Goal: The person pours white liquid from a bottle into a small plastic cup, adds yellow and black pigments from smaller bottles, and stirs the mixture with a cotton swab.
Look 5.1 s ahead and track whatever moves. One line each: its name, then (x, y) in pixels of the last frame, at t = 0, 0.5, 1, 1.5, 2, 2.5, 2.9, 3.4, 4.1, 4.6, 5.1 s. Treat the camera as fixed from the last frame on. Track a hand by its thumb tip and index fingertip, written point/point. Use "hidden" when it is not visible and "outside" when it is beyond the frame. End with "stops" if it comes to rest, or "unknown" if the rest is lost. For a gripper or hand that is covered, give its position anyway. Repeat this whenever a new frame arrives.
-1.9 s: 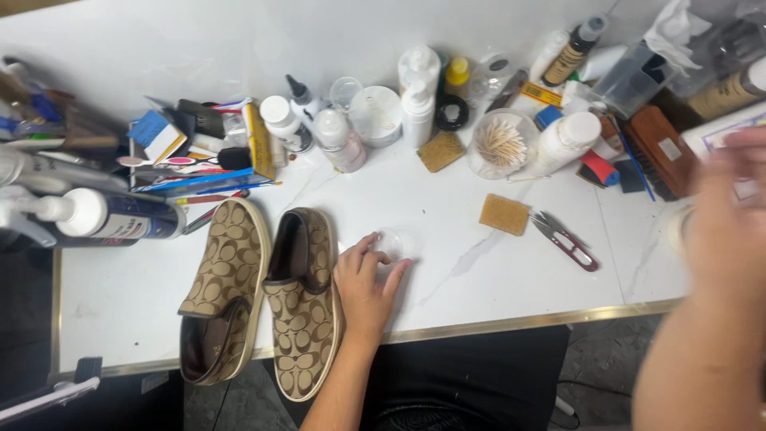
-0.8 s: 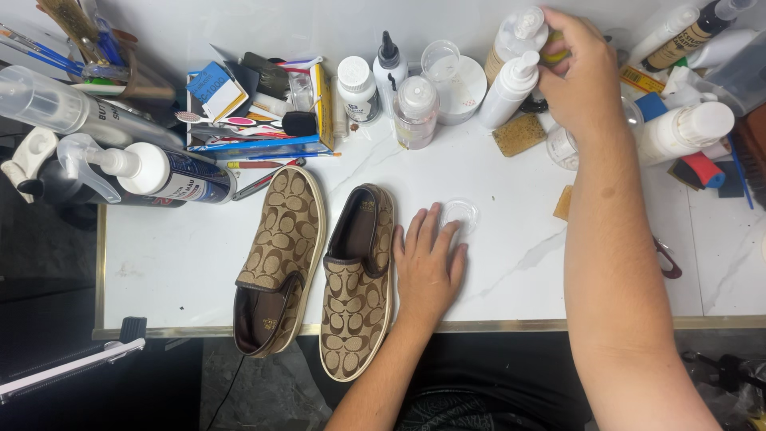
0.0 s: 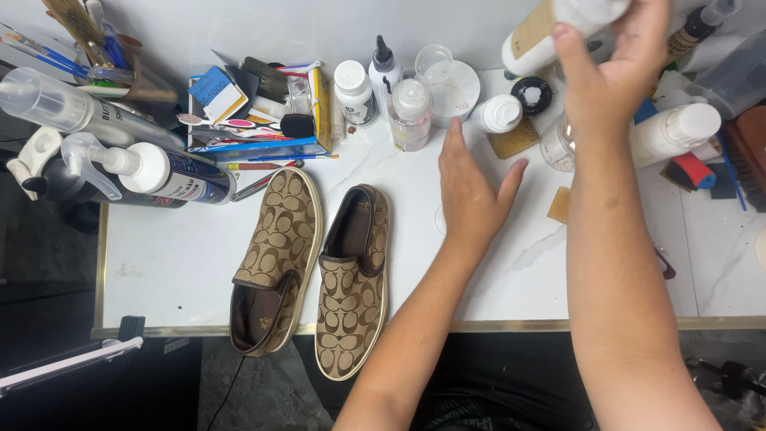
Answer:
white bottle with tan label: (553, 29) (586, 193) (524, 227) (533, 231) (530, 234) (521, 254) (516, 269) (519, 243) (513, 205) (510, 193) (510, 193)
white foam pump bottle: (498, 115) (516, 64) (507, 90) stops
left hand: (521, 163)/(456, 120) (533, 91)/(497, 55) (534, 245)/(533, 200) (548, 234)/(541, 199) (539, 244)/(532, 207) (528, 271)/(493, 247) (520, 284)/(472, 259) (505, 230)/(467, 212) (470, 230)/(439, 195) stops
right hand: (558, 36)/outside (591, 220)/(674, 166) (505, 252)/(551, 196) (499, 240)/(523, 202) (487, 246)/(521, 206) (489, 258)/(504, 221) (497, 284)/(498, 239) (500, 266)/(527, 219) (516, 212)/(503, 184) (501, 196)/(478, 185) (499, 193)/(478, 183)

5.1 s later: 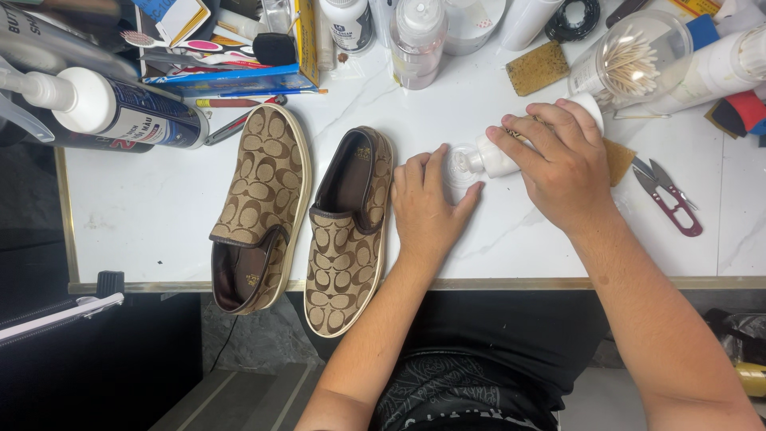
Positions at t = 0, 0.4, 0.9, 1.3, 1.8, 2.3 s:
right hand: (516, 141)/(491, 129) (517, 143)/(491, 130) (520, 143)/(495, 130) (517, 147)/(497, 134) (524, 157)/(500, 133) (509, 162)/(529, 119)

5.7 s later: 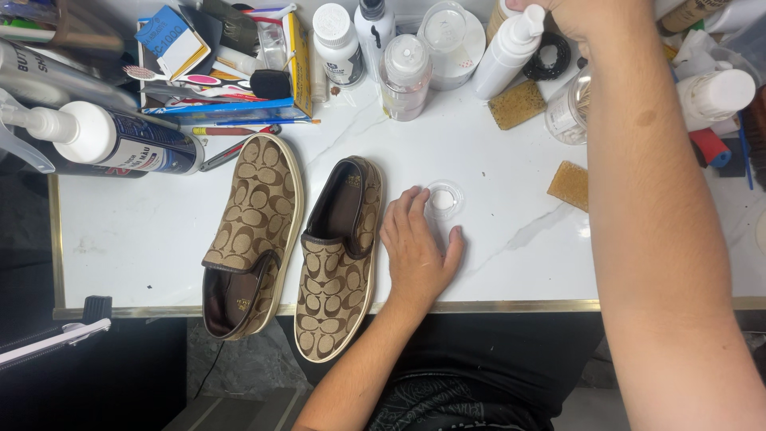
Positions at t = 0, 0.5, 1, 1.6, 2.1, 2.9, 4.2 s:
small yellow pigment bottle: hidden (559, 11) (559, 11) (569, 18) (578, 25) (507, 205) (523, 222)
brown patterned slip-on shoe: (339, 257) (339, 257) (339, 257) (339, 257) (339, 257) (335, 244) (329, 206)
left hand: (456, 231)/(423, 191) (443, 227)/(425, 191) (444, 227)/(427, 192) (448, 228)/(427, 188) (451, 235)/(425, 195) (323, 243)/(296, 243) (432, 236)/(414, 207)

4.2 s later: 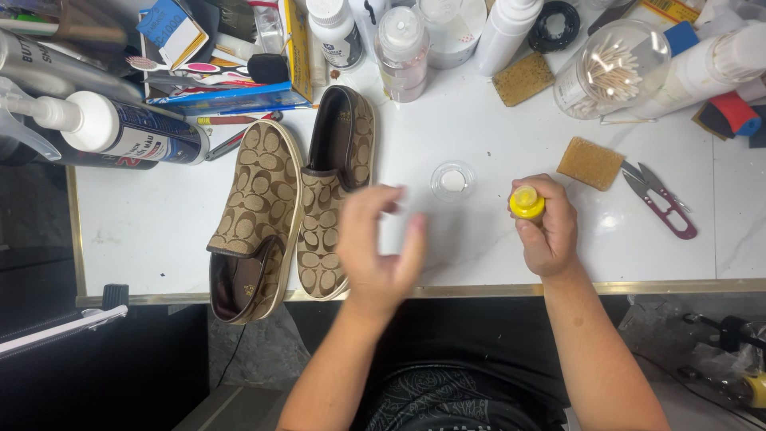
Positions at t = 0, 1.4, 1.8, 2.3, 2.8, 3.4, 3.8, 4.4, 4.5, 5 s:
small yellow pigment bottle: (527, 202) (481, 165) (469, 167) (468, 166) (465, 169) (465, 166) (464, 168) (465, 168) (467, 168) (489, 140)
left hand: (429, 213)/(408, 184) (462, 211)/(422, 172) (453, 206)/(423, 173) (454, 206)/(423, 183) stops
right hand: (518, 215)/(518, 188) (498, 163)/(479, 149) (483, 158)/(468, 152) (476, 160)/(465, 156) (474, 162)/(463, 159) (476, 158)/(466, 158) (473, 157)/(465, 158) (484, 154)/(474, 153) (492, 159)/(479, 149) (485, 161)/(510, 122)

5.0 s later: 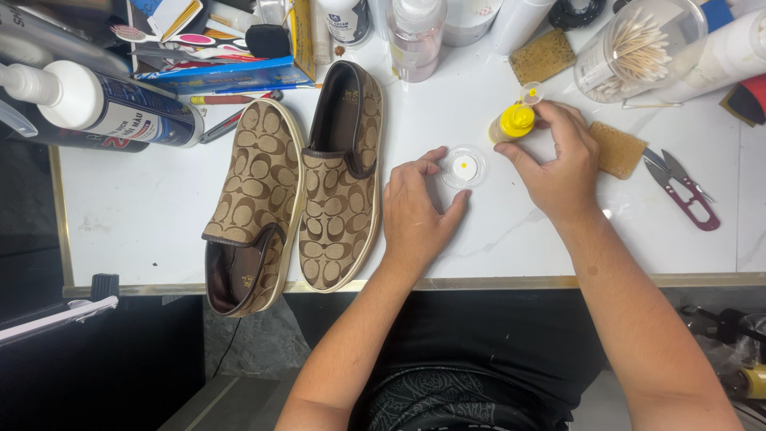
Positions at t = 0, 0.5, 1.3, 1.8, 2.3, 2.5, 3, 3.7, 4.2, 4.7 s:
small yellow pigment bottle: (512, 123) (537, 116) stops
clear tub of cotton swabs: (638, 50) (638, 50) (633, 65) (659, 91) (627, 96) (635, 94) (635, 93) (649, 54) (651, 62) (651, 62)
cotton swab: hidden hidden hidden hidden hidden hidden hidden (699, 43) (534, 193) (516, 171)
left hand: (464, 196)/(434, 170) (581, 182)/(579, 155) (649, 90)/(700, 3) (669, 94)/(747, 10) (652, 50)/(653, 55) (646, 51)/(643, 52) (649, 57)/(646, 50) (690, 60)/(686, 44) (525, 211)/(508, 178) (495, 200)/(472, 149)
right hand: (501, 147)/(531, 104) (634, 120)/(688, 92) (606, 105)/(691, 81) (615, 104)/(703, 75) (600, 102)/(684, 80) (603, 101)/(698, 72) (601, 103)/(696, 79) (622, 96)/(679, 61) (532, 193)/(540, 184) (512, 174)/(509, 161)

